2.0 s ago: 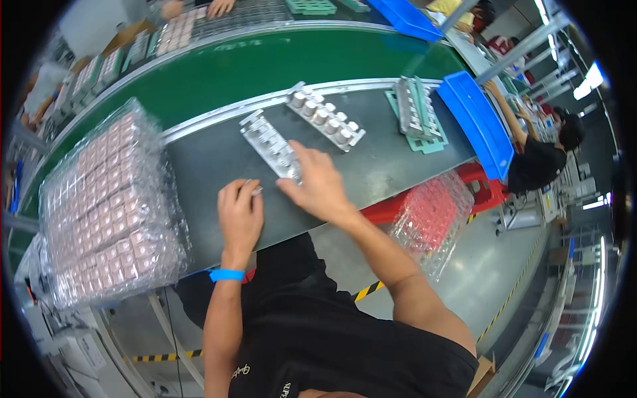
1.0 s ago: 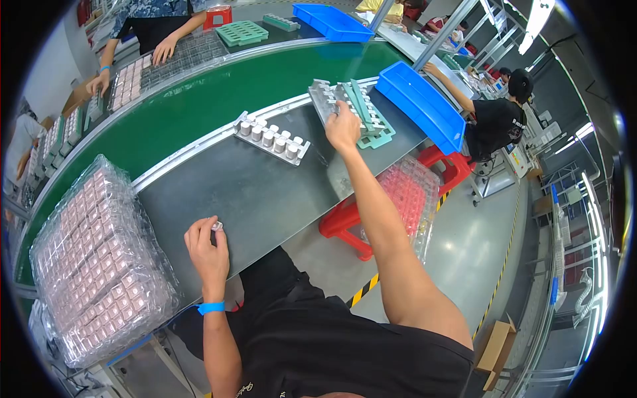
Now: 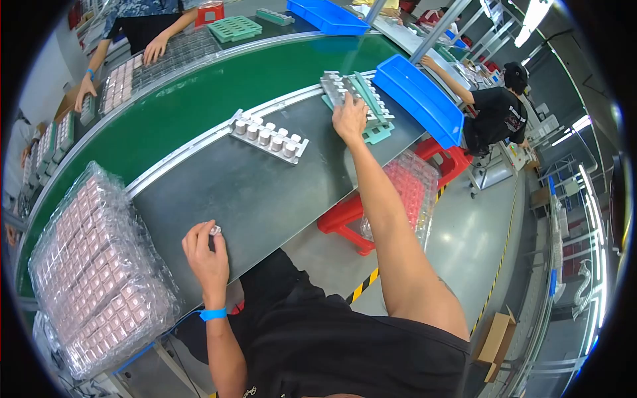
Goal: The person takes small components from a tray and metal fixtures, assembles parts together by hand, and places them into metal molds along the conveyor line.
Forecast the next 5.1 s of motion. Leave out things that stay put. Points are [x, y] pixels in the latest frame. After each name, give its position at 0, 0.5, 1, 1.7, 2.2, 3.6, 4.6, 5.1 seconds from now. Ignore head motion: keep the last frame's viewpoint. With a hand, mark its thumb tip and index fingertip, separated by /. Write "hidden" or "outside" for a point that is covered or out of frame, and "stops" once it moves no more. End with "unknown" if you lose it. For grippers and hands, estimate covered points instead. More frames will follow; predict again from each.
metal fixture with component pegs: [269, 137] [269, 137] [269, 137] [247, 152] [221, 183] [216, 186] stops
small pink square component: [215, 230] [216, 229] [215, 227] [212, 229] [203, 238] [202, 251] [203, 252] [194, 263]
left hand: [215, 235]/[212, 225] [216, 234]/[212, 223] [216, 232]/[212, 221] [214, 233]/[208, 222] [208, 241]/[197, 226] [209, 257]/[194, 240] [213, 253]/[197, 242] [203, 271]/[179, 256]
right hand: [337, 107]/[347, 92] [390, 104]/[396, 112] [387, 93]/[389, 101] [268, 174]/[268, 138] [247, 188]/[245, 174] [211, 238]/[208, 232] [209, 219]/[200, 216] [206, 236]/[197, 223]

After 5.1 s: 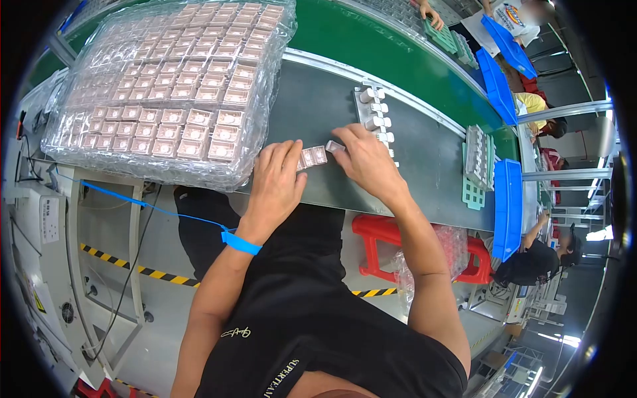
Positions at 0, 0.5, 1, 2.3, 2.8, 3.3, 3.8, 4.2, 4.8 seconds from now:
small pink square component: [304, 160] [307, 158] hidden hidden hidden hidden hidden hidden [101, 138]
left hand: [301, 174]/[299, 142] [292, 172]/[299, 149] [299, 171]/[301, 153] [300, 181]/[307, 158] [292, 176]/[297, 152] [291, 174]/[296, 151] [293, 175]/[298, 152] [305, 179]/[305, 165] [111, 139]/[96, 119]
right hand: [337, 151]/[338, 134] [318, 175]/[309, 148] [328, 131]/[323, 106] [174, 11]/[150, 17] [163, 13]/[157, 14] outside [168, 13]/[169, 11] [164, 1]/outside [295, 57]/[294, 50]

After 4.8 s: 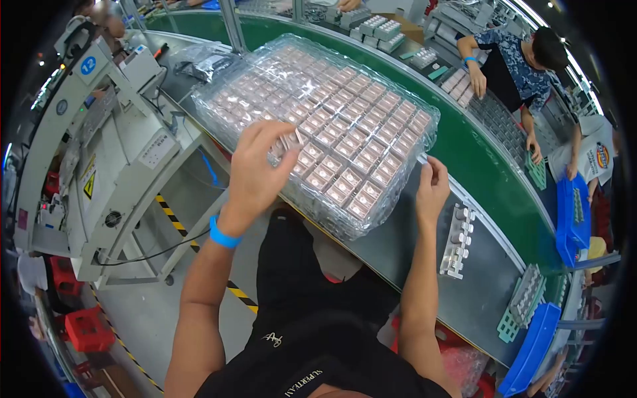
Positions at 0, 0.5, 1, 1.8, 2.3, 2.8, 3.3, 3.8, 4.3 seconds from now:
small pink square component: [286, 145] [281, 99] hidden hidden hidden hidden hidden hidden hidden
left hand: [291, 151]/[290, 130] [287, 103]/[281, 97] [281, 100]/[282, 99] [280, 99]/[283, 96] [400, 285]/[407, 282] [400, 260]/[409, 252] [401, 256]/[413, 240] [397, 257]/[409, 240] [397, 255]/[408, 236]
right hand: [425, 164]/[426, 156] [415, 173]/[419, 164] [415, 173]/[418, 165] [469, 213]/[471, 210] [469, 253]/[465, 254] [478, 249]/[477, 245] [468, 241]/[472, 236] [485, 239]/[485, 235] [429, 243]/[434, 232]

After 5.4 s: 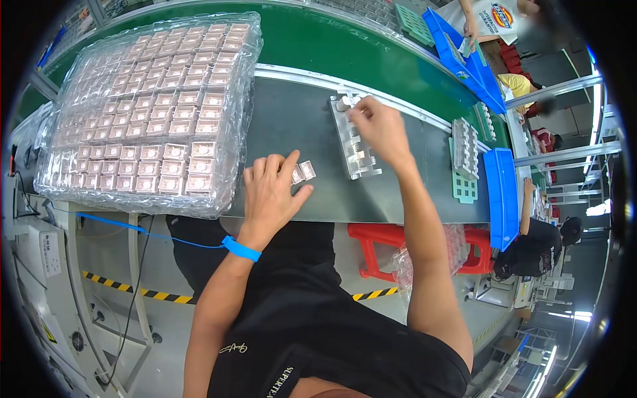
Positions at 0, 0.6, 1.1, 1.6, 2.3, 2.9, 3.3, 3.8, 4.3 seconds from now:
left hand: [304, 187]/[296, 158] [303, 183]/[296, 164] [307, 183]/[301, 159] [300, 190]/[300, 165] [320, 371]/outside [299, 273]/[303, 276] [290, 195]/[292, 165] [292, 192]/[293, 162] [296, 184]/[295, 167]
right hand: [350, 114]/[355, 113] [357, 118]/[349, 110] [328, 130]/[327, 119] [339, 105]/[341, 97] [333, 113]/[338, 113] [354, 93]/[357, 101] [340, 142]/[329, 137] [320, 181]/[311, 151] [320, 183]/[310, 164]

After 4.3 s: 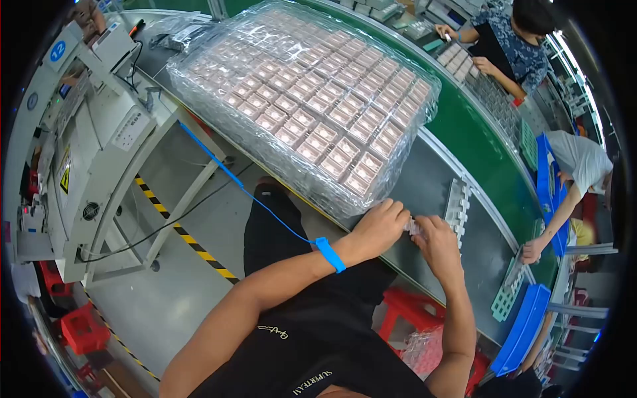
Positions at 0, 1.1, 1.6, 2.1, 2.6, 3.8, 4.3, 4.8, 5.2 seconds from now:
row of small pink components: [412, 227] [295, 45] [300, 40] hidden hidden [359, 60] [421, 233] stops
left hand: [398, 229]/[405, 216] [390, 228]/[402, 209] [399, 214]/[390, 219] [397, 217]/[391, 218] [403, 220]/[390, 221] [396, 221]/[396, 221] [405, 235]/[416, 222] [396, 181]/[404, 158] [313, 66]/[306, 61]
right hand: [416, 238]/[419, 220] [300, 49]/[285, 39] [301, 37]/[300, 35] [305, 34]/[298, 31] [307, 31]/[297, 29] [352, 60]/[346, 51] [422, 242]/[426, 220] [417, 239]/[425, 222] [423, 239]/[431, 222]

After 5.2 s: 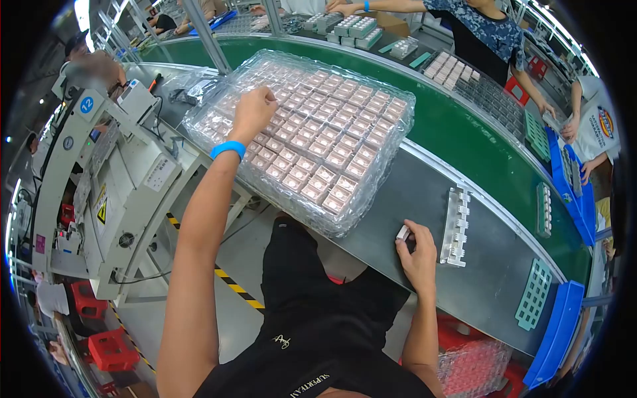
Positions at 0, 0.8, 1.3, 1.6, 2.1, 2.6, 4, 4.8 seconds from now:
metal fixture with component pegs: [456, 226] [456, 226] [456, 226] [456, 226] [456, 226] [456, 226] [477, 228] [558, 260]
row of small pink components: [403, 233] [401, 227] [400, 222] [385, 211] [332, 169] hidden hidden hidden
left hand: [274, 103]/[270, 100] [262, 102]/[258, 97] [366, 173]/[377, 152] [382, 223]/[398, 202] [330, 180]/[335, 157] [239, 134]/[235, 130] [240, 133]/[239, 128] [201, 148]/[198, 140]

